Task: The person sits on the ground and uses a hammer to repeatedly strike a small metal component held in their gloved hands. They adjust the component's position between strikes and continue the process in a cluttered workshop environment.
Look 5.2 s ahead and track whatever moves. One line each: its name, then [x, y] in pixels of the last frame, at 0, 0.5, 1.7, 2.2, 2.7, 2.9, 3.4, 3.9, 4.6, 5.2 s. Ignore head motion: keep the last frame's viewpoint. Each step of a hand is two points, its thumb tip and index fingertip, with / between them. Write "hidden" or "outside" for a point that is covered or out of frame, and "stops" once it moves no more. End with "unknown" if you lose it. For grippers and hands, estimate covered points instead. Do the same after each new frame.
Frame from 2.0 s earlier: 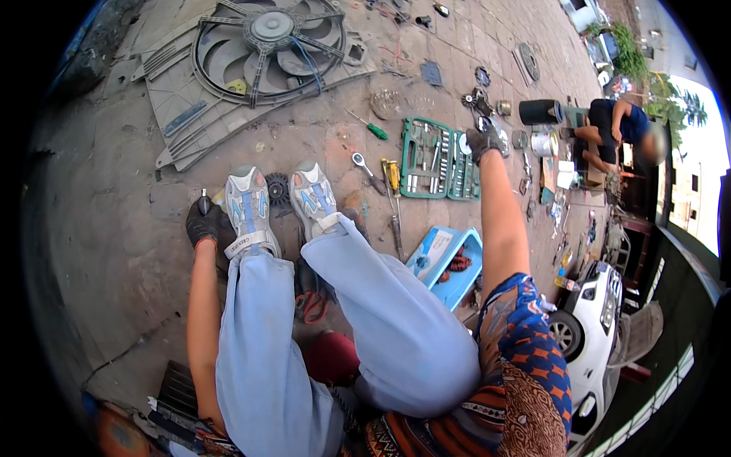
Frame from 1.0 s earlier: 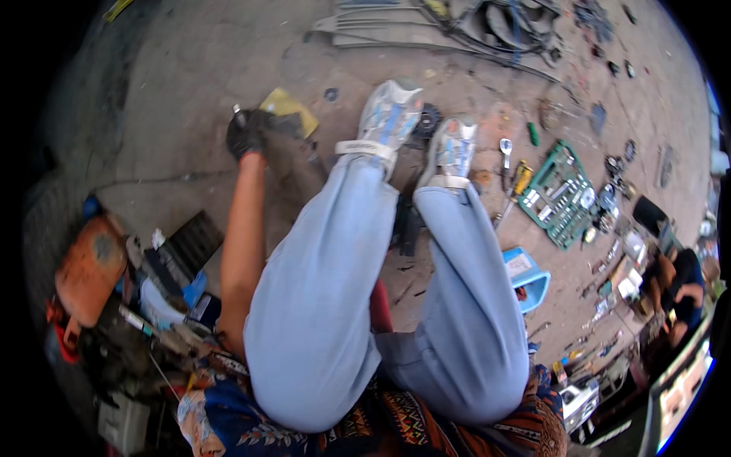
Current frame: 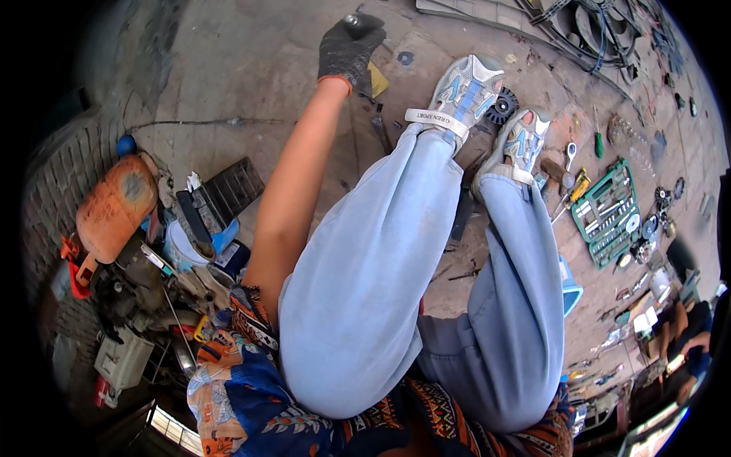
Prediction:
steel punch chisel: [353, 23] [454, 74] [475, 112] [487, 101] [520, 62] [524, 55] [527, 59] [536, 68] [539, 80] [535, 103]
rusty sledge hammer: hidden hidden hidden hidden hidden hidden hidden hidden [596, 168] [581, 154]
left hand: [381, 31]/[378, 27] [489, 91]/[493, 78] [496, 123]/[505, 112] [508, 114]/[512, 102] [536, 82]/[529, 74] [539, 79]/[526, 70] [541, 83]/[528, 76] [549, 89]/[539, 81] [546, 95]/[540, 82] [545, 118]/[544, 106]

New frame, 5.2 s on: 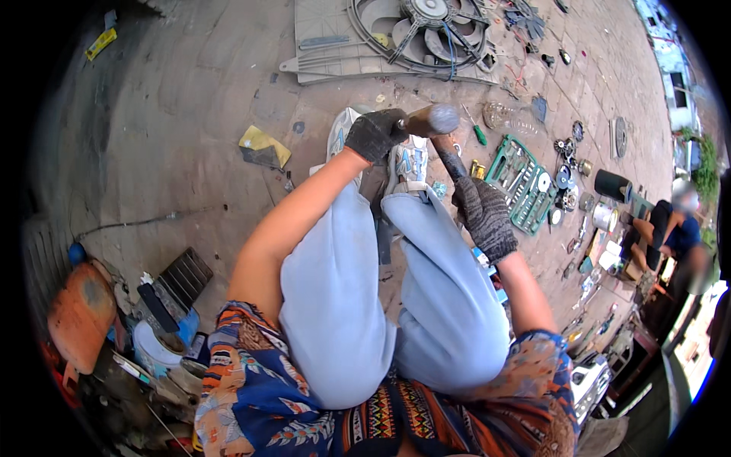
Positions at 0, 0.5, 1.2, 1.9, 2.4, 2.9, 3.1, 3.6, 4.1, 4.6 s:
steel punch chisel: [400, 125] [403, 122] [372, 104] [379, 103] [393, 107] [413, 137] [386, 103] [387, 104] [395, 111] [405, 121]
rusty sledge hammer: [443, 144] [463, 142] [461, 149] [461, 147] [461, 145] [465, 145] [515, 141] [475, 139] [473, 137] [448, 147]
left hand: [411, 133]/[408, 124] [411, 129]/[405, 119] [390, 114]/[389, 111] [394, 114]/[391, 110] [405, 117]/[400, 111] [419, 140]/[415, 129] [400, 113]/[393, 109] [400, 113]/[394, 111] [407, 119]/[399, 113] [412, 123]/[404, 117]
right hand: [464, 206]/[465, 191] [459, 189]/[461, 192] [449, 216]/[452, 203] [457, 193]/[453, 204] [462, 189]/[454, 201] [466, 200]/[467, 187] [501, 180]/[484, 189] [477, 181]/[463, 196] [477, 179]/[464, 194] [459, 195]/[454, 192]

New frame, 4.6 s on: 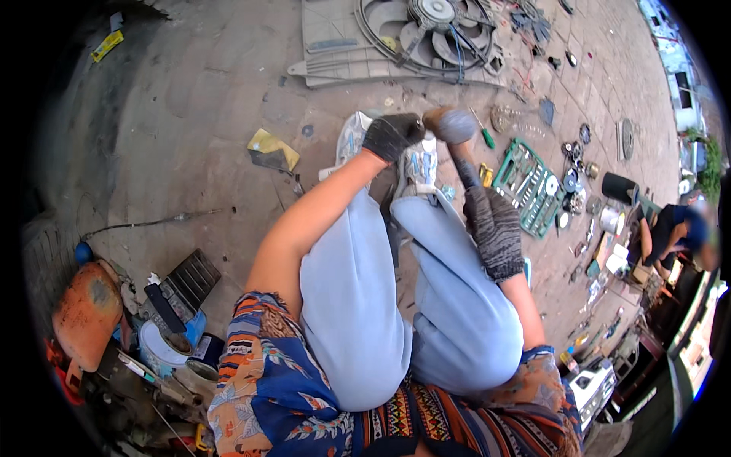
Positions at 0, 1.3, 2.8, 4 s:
steel punch chisel: [417, 126] [391, 106] [400, 115] [390, 118]
rusty sledge hammer: [460, 152] [496, 150] [485, 141] [460, 122]
left hand: [424, 128]/[417, 122] [407, 114]/[406, 108] [412, 118]/[408, 111] [401, 124]/[404, 119]
right hand: [471, 201]/[466, 198] [481, 206]/[482, 200] [480, 194]/[477, 196] [469, 192]/[466, 183]

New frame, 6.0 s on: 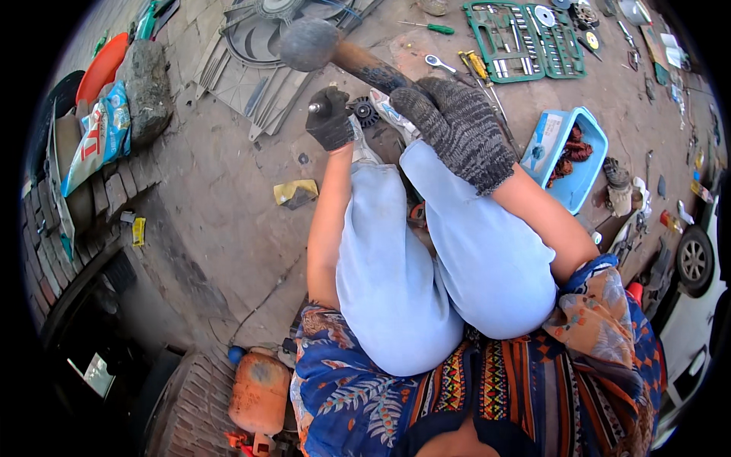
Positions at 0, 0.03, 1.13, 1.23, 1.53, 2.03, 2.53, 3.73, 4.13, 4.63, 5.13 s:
steel punch chisel: [318, 107] [318, 105] [325, 101] [329, 97] [326, 99] [320, 101] [314, 103] stops
rusty sledge hammer: [355, 61] [359, 64] [355, 65] [355, 67] [308, 111] [355, 105] [371, 70] stops
left hand: [333, 91]/[335, 90] [336, 89]/[337, 88] [341, 90]/[338, 90] [344, 89]/[342, 90] [346, 92]/[341, 92] [355, 93]/[346, 89] [329, 89]/[330, 88] stops
right hand: [401, 115]/[404, 99] [404, 117]/[407, 101] [416, 116]/[398, 98] [402, 120]/[399, 99] [381, 143]/[385, 126] [391, 129]/[417, 122] [422, 118]/[410, 103] [407, 114]/[417, 104] [414, 118]/[412, 103] [415, 115]/[414, 102] [410, 113]/[420, 104]

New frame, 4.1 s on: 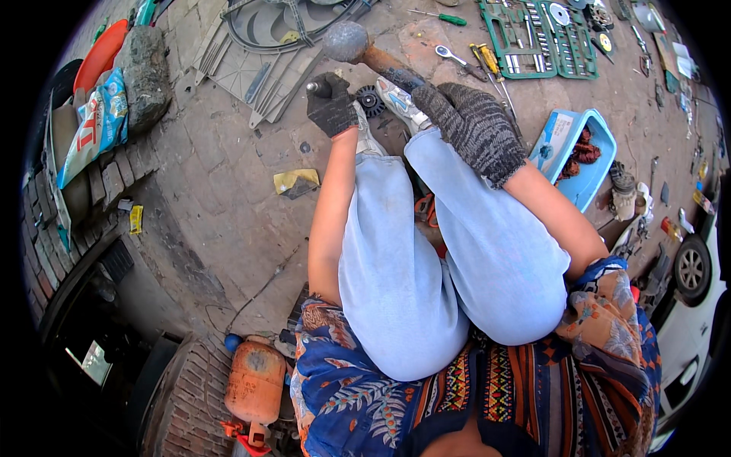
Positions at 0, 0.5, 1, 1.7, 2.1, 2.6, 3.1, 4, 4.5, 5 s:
rusty sledge hammer: [380, 62] [380, 62] [382, 63] [381, 61] [361, 70] [350, 69] [373, 106] [375, 61] stops
right hand: [428, 113]/[426, 97] [429, 110]/[428, 96] [424, 107]/[433, 98] [427, 111]/[426, 96] [420, 120]/[413, 97] [399, 115]/[410, 98] [420, 125]/[424, 113] [429, 116]/[414, 94] stops

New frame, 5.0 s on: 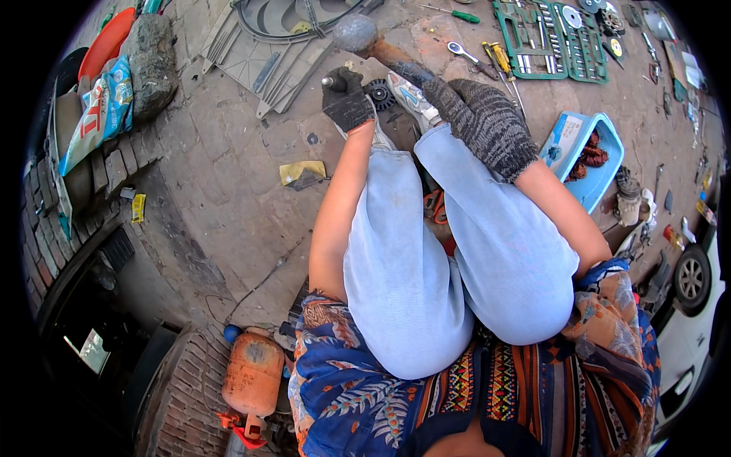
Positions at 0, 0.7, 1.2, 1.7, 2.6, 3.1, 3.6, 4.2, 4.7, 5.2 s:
steel punch chisel: [331, 82] [329, 87] [327, 90] [333, 89] [337, 86] [337, 87] [346, 86] [341, 93] [322, 94] [324, 94]
rusty sledge hammer: [391, 55] [364, 86] [388, 51] [393, 50] [388, 53] [342, 127] [335, 138] [389, 50] [392, 57] [390, 59]
left hand: [347, 70]/[348, 73] [356, 72]/[354, 75] [343, 75]/[346, 76] [349, 75]/[349, 74] [352, 73]/[354, 74] [352, 79]/[351, 78] [360, 80]/[359, 76] [360, 80]/[357, 74] [338, 78]/[338, 77] [340, 77]/[339, 76]
right hand: [441, 110]/[429, 87] [406, 113]/[430, 109] [443, 107]/[431, 91] [441, 103]/[438, 91] [447, 114]/[425, 89] [401, 147]/[428, 127] [394, 158]/[414, 138] [425, 103]/[442, 98] [427, 111]/[449, 95] [424, 108]/[443, 100]

